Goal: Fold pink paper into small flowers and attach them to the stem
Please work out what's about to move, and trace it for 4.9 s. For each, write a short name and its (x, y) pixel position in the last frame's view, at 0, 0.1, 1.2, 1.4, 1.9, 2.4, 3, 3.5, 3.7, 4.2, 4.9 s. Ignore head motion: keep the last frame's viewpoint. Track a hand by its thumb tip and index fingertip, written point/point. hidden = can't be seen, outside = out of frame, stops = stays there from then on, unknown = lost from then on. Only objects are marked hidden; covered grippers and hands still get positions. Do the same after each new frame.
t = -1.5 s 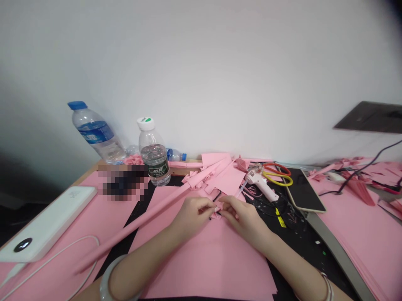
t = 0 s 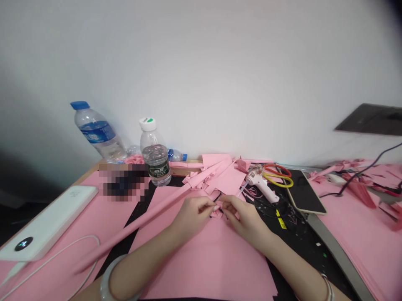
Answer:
small pink paper flower: (217, 210) (217, 210) (217, 210) (218, 210) (218, 209) (214, 203) (215, 201) (220, 199) (227, 195) hidden hidden
left hand: (213, 207)/(218, 214) (213, 208)/(218, 215) (215, 208)/(219, 215) (216, 208)/(220, 215) (215, 208)/(219, 216) (216, 198)/(214, 202) (219, 201)/(214, 197) (221, 203)/(218, 198) (218, 202)/(216, 196) (213, 199)/(213, 195) (213, 200)/(213, 196)
right hand: (227, 209)/(219, 205) (227, 209)/(219, 205) (224, 211)/(219, 204) (225, 212)/(218, 206) (225, 211)/(218, 205) (226, 206)/(221, 201) (225, 204)/(222, 202) (231, 203)/(225, 202) (236, 196)/(231, 195) (262, 187)/(258, 188) (261, 192)/(257, 194)

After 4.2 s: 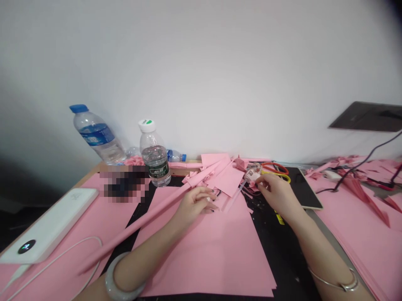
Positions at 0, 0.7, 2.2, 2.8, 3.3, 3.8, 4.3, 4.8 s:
stack of pink paper squares: (227, 180) (227, 180) (227, 180) (219, 176) (227, 179) (212, 191) (196, 180) (204, 184)
left hand: (212, 198)/(212, 193) (212, 199)/(212, 195) (214, 199)/(210, 188) (211, 199)/(203, 182) (205, 185)/(207, 183) (207, 188)/(210, 187) (192, 179)/(191, 176) (196, 180)/(197, 179)
right hand: (260, 184)/(256, 185) (259, 189)/(255, 191) (231, 189)/(226, 178) (229, 169)/(222, 171) (236, 168)/(231, 169) (235, 180)/(233, 180) (243, 158)/(237, 160) (229, 186)/(219, 190)

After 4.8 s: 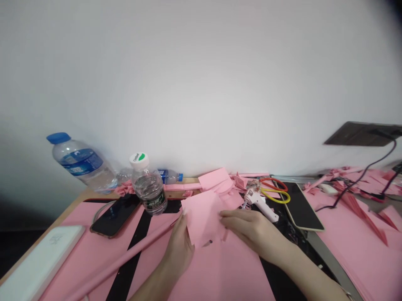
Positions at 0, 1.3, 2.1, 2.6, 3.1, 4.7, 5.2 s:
stack of pink paper squares: (204, 217) (207, 218) (186, 202) (185, 201) hidden (185, 202) (186, 203)
left hand: (194, 209)/(195, 202) (194, 209)/(198, 204) (180, 206)/(177, 197) (179, 204)/(176, 196) unknown
right hand: (231, 221)/(220, 224) (229, 207)/(220, 206) (225, 200)/(223, 207) (222, 193)/(219, 197) (250, 167)/(247, 167) (223, 195)/(220, 188) (236, 184)/(233, 189)

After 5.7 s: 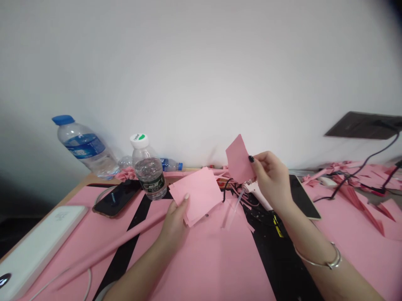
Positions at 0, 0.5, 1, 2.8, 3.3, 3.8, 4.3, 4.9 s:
red and yellow scissors: (269, 180) (269, 180) (269, 180) (269, 180) (269, 180) (271, 181) (270, 178) (259, 177)
stack of pink paper squares: (197, 195) (205, 198) (203, 196) (208, 171) stops
pink paper square: hidden hidden hidden (292, 173) (214, 203) (203, 207) stops
left hand: (190, 193)/(189, 187) (193, 193)/(197, 187) (197, 196)/(197, 192) (199, 172)/(186, 153) (217, 201)/(213, 209) (207, 208)/(206, 216) (207, 207)/(207, 219) (204, 204)/(205, 215)
right hand: (251, 160)/(249, 165) (226, 208)/(213, 207) (269, 171)/(259, 162) (304, 182)/(304, 187) (275, 187)/(269, 186) (276, 182)/(272, 183) (281, 180)/(278, 178) (270, 178)/(267, 177)

